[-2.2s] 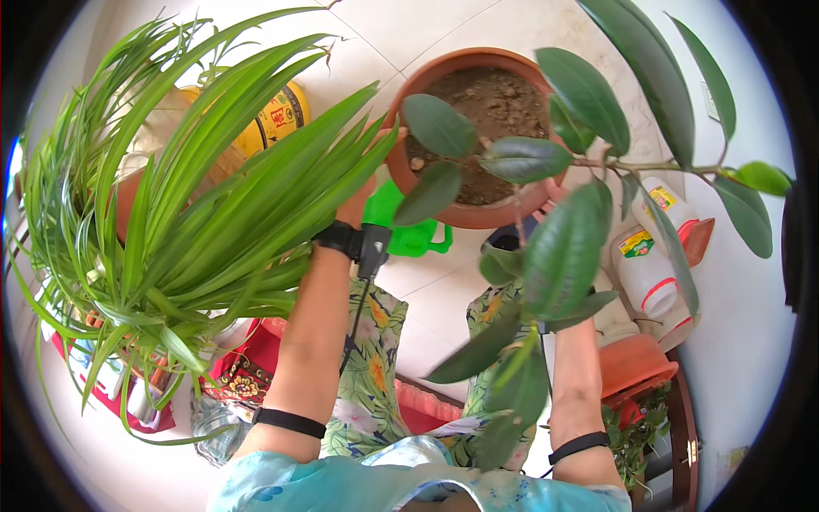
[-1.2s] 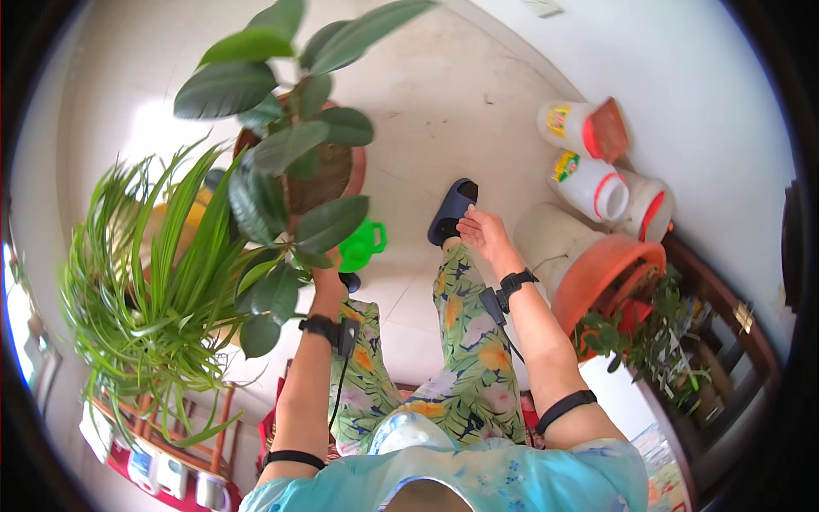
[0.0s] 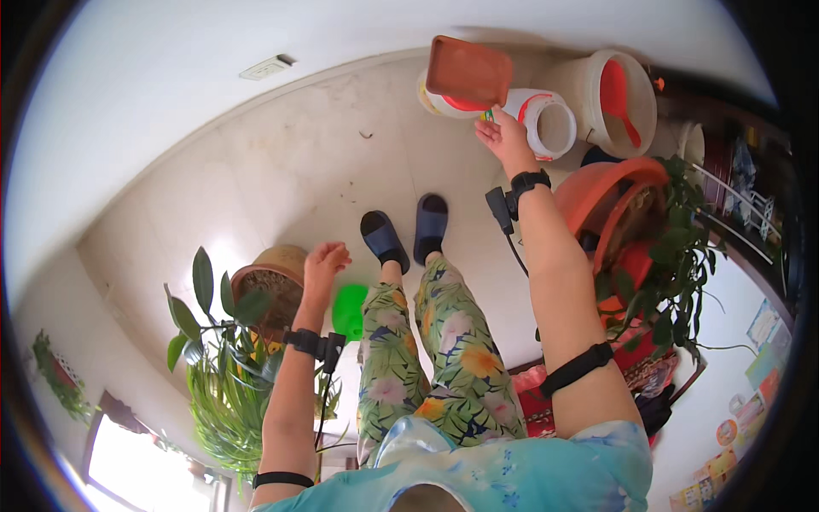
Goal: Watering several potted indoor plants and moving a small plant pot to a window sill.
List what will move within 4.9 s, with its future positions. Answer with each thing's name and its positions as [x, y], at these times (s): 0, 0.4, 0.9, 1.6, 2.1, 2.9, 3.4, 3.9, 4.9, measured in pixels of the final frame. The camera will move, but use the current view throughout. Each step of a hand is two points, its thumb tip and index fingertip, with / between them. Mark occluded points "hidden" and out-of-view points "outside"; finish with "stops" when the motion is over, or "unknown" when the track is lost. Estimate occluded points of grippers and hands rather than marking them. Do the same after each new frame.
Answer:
rectangular terracotta tray: [468, 72] [466, 79] [475, 193] [488, 170] [478, 169] [371, 188] [367, 185] [363, 214] [366, 275]
white jar with red lid: [442, 97] [442, 97] [442, 97] [450, 107] [384, 145] [338, 165] [342, 164] [333, 196] [334, 214]
open white jar with red handle: [537, 124] [537, 124] [537, 124] [537, 124] [537, 124] [537, 124] [537, 124] [527, 124] [458, 210]
left hand: [345, 252]/[347, 251] [360, 163]/[360, 167] [432, 96]/[418, 83] [458, 104]/[449, 78] [380, 137]/[365, 137] [322, 188]/[316, 189] [340, 196]/[329, 191] [334, 230]/[325, 223] [323, 284]/[312, 270]
right hand: [496, 106]/[492, 113] [481, 116]/[480, 116] [475, 230]/[472, 229] [494, 181]/[496, 179] [498, 197]/[496, 194] [407, 189]/[408, 189] [493, 149]/[489, 152] [530, 151]/[527, 149] [483, 233]/[480, 235]

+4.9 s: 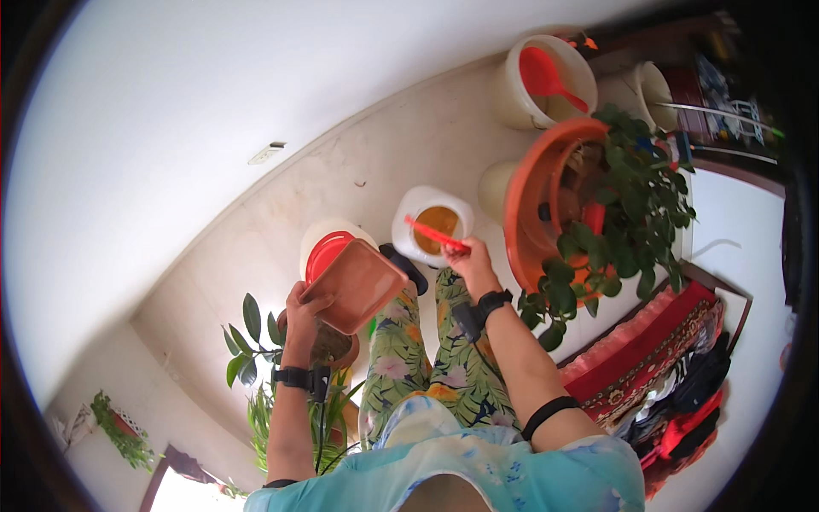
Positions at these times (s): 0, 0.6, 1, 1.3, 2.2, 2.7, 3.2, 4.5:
rectangular terracotta tray: [353, 285] [413, 393] [464, 415] [521, 413] [648, 345] [683, 276] [705, 212] [691, 175]
white jar with red lid: [333, 250] [385, 331] [434, 366] [491, 373] [623, 321] [660, 253] [685, 193] [678, 165]
open white jar with red handle: [433, 225] [479, 303] [569, 308] [609, 320] [665, 294] [689, 245] [697, 205] [684, 189]
left hand: [328, 299]/[319, 290] [350, 373]/[343, 357] [395, 399]/[390, 377] [458, 407]/[450, 385] [604, 351]/[599, 341] [647, 279]/[645, 269] [674, 209]/[671, 202] [665, 168]/[662, 160]
right hand: [463, 239]/[460, 242] [497, 315]/[494, 314] [569, 327]/[566, 325] [613, 335]/[609, 333] [670, 309]/[667, 310] [696, 260]/[694, 260] [705, 216]/[702, 217] [693, 201]/[691, 201]

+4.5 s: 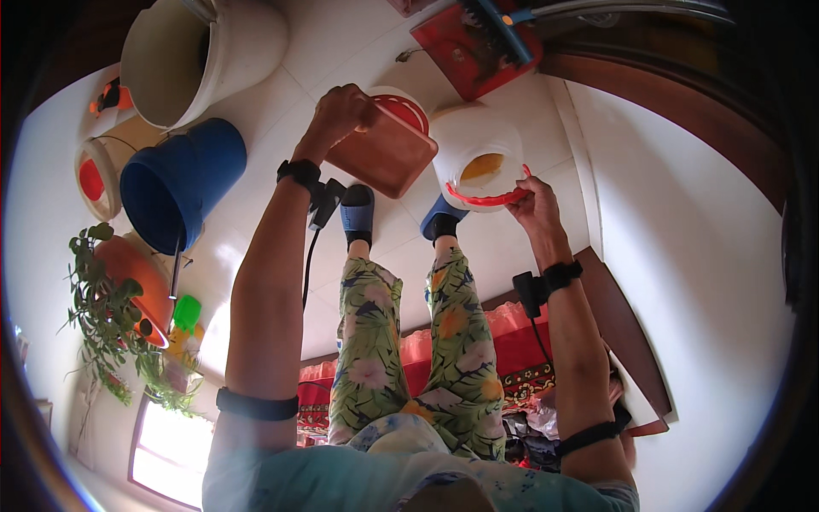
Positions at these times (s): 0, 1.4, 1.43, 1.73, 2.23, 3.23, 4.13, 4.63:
rectangular terracotta tray: [381, 148] [339, 161] [339, 161] [357, 148] [431, 240] [336, 329] [284, 281] [203, 371]
white jar with red lid: [397, 110] [332, 143] [332, 143] [332, 143] [371, 138] [226, 299] [276, 429] [274, 446]
left hand: [372, 123]/[368, 107] [331, 300]/[325, 300] [329, 300]/[324, 301] [311, 253]/[309, 249] [395, 134]/[385, 90] [287, 321]/[269, 312] [292, 413]/[286, 412] [283, 435]/[292, 432]
right hand: [527, 182]/[526, 180] [461, 179]/[478, 174] [452, 169]/[471, 159] [426, 143]/[442, 131] [483, 261]/[483, 254] [464, 284]/[466, 278] [380, 202]/[376, 189] [197, 340]/[198, 335]

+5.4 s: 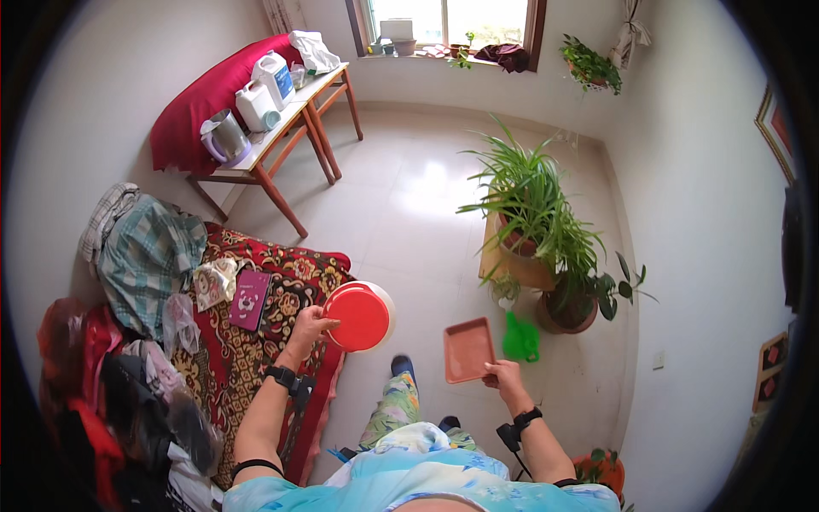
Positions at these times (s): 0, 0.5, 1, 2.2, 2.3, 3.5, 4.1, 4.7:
rectangular terracotta tray: [468, 349] [418, 211] [402, 133] [368, 81] [366, 78] [303, 60] [294, 58] [294, 54]
white jar with red lid: [360, 315] [351, 205] [347, 139] [306, 66] [306, 67] stops
left hand: [337, 320]/[329, 319] [337, 210]/[331, 212] [333, 140]/[328, 147] [295, 56]/[292, 64] [294, 57]/[291, 66] [299, 71]/[296, 76] [297, 76]/[294, 79] [325, 117]/[326, 118]
right hand: [487, 364]/[487, 368] [442, 229]/[442, 234] [419, 143]/[419, 148] [382, 81]/[382, 86] [379, 78]/[379, 83] [320, 60]/[323, 68] [309, 72]/[313, 78] [402, 121]/[405, 124]

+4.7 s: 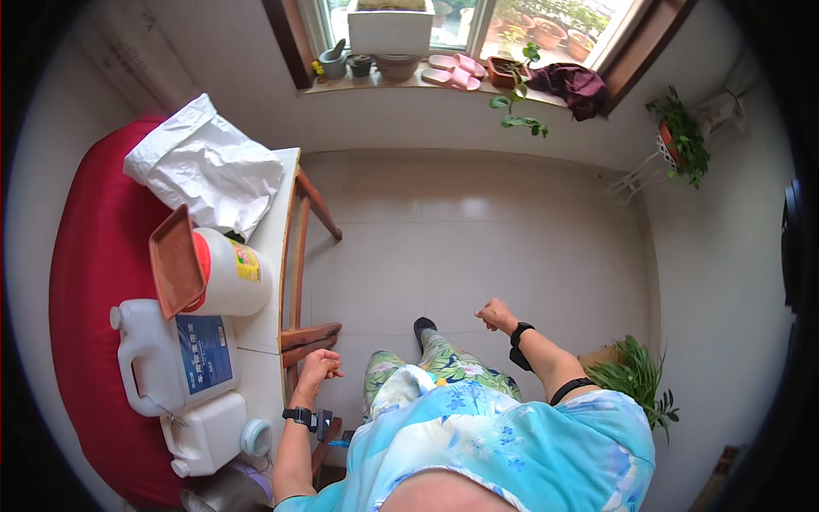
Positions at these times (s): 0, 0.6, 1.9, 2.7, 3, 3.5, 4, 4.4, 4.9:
left hand: [338, 361]/[337, 357] [372, 372]/[373, 367] [556, 451]/[557, 449] [569, 506]/[570, 503] outside outside outside outside outside
right hand: [477, 314]/[485, 322] [485, 448]/[483, 453] outside outside outside outside outside outside outside

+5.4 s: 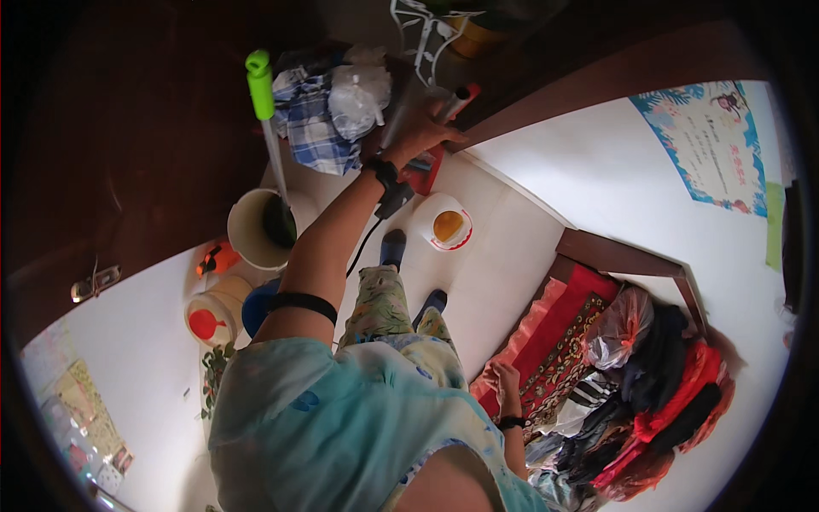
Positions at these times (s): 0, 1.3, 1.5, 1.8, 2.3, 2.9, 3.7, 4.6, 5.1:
metal-handled broom with blue head: [433, 124] [376, 308] [365, 350] [350, 404] [334, 470] [333, 466] [336, 449] [275, 442] [258, 419]
red long-handled dustpan: [421, 170] [361, 244] [354, 296] [375, 356] [337, 423] [334, 431] [335, 424] [291, 422] [286, 410]
left hand: [464, 142]/[449, 122] [393, 389]/[375, 387] [376, 430]/[363, 430] [354, 469]/[346, 467] [323, 498]/[324, 499] [319, 495]/[325, 496] [334, 488]/[327, 485] [267, 479]/[268, 479] [264, 473]/[263, 474]
right hand: [495, 363]/[491, 364] [415, 332]/[421, 332] [389, 382]/[394, 382] [365, 447]/[371, 444] [337, 482]/[343, 478] [323, 490]/[329, 484] [324, 488]/[327, 486] [263, 483]/[263, 480] [252, 468]/[249, 462]

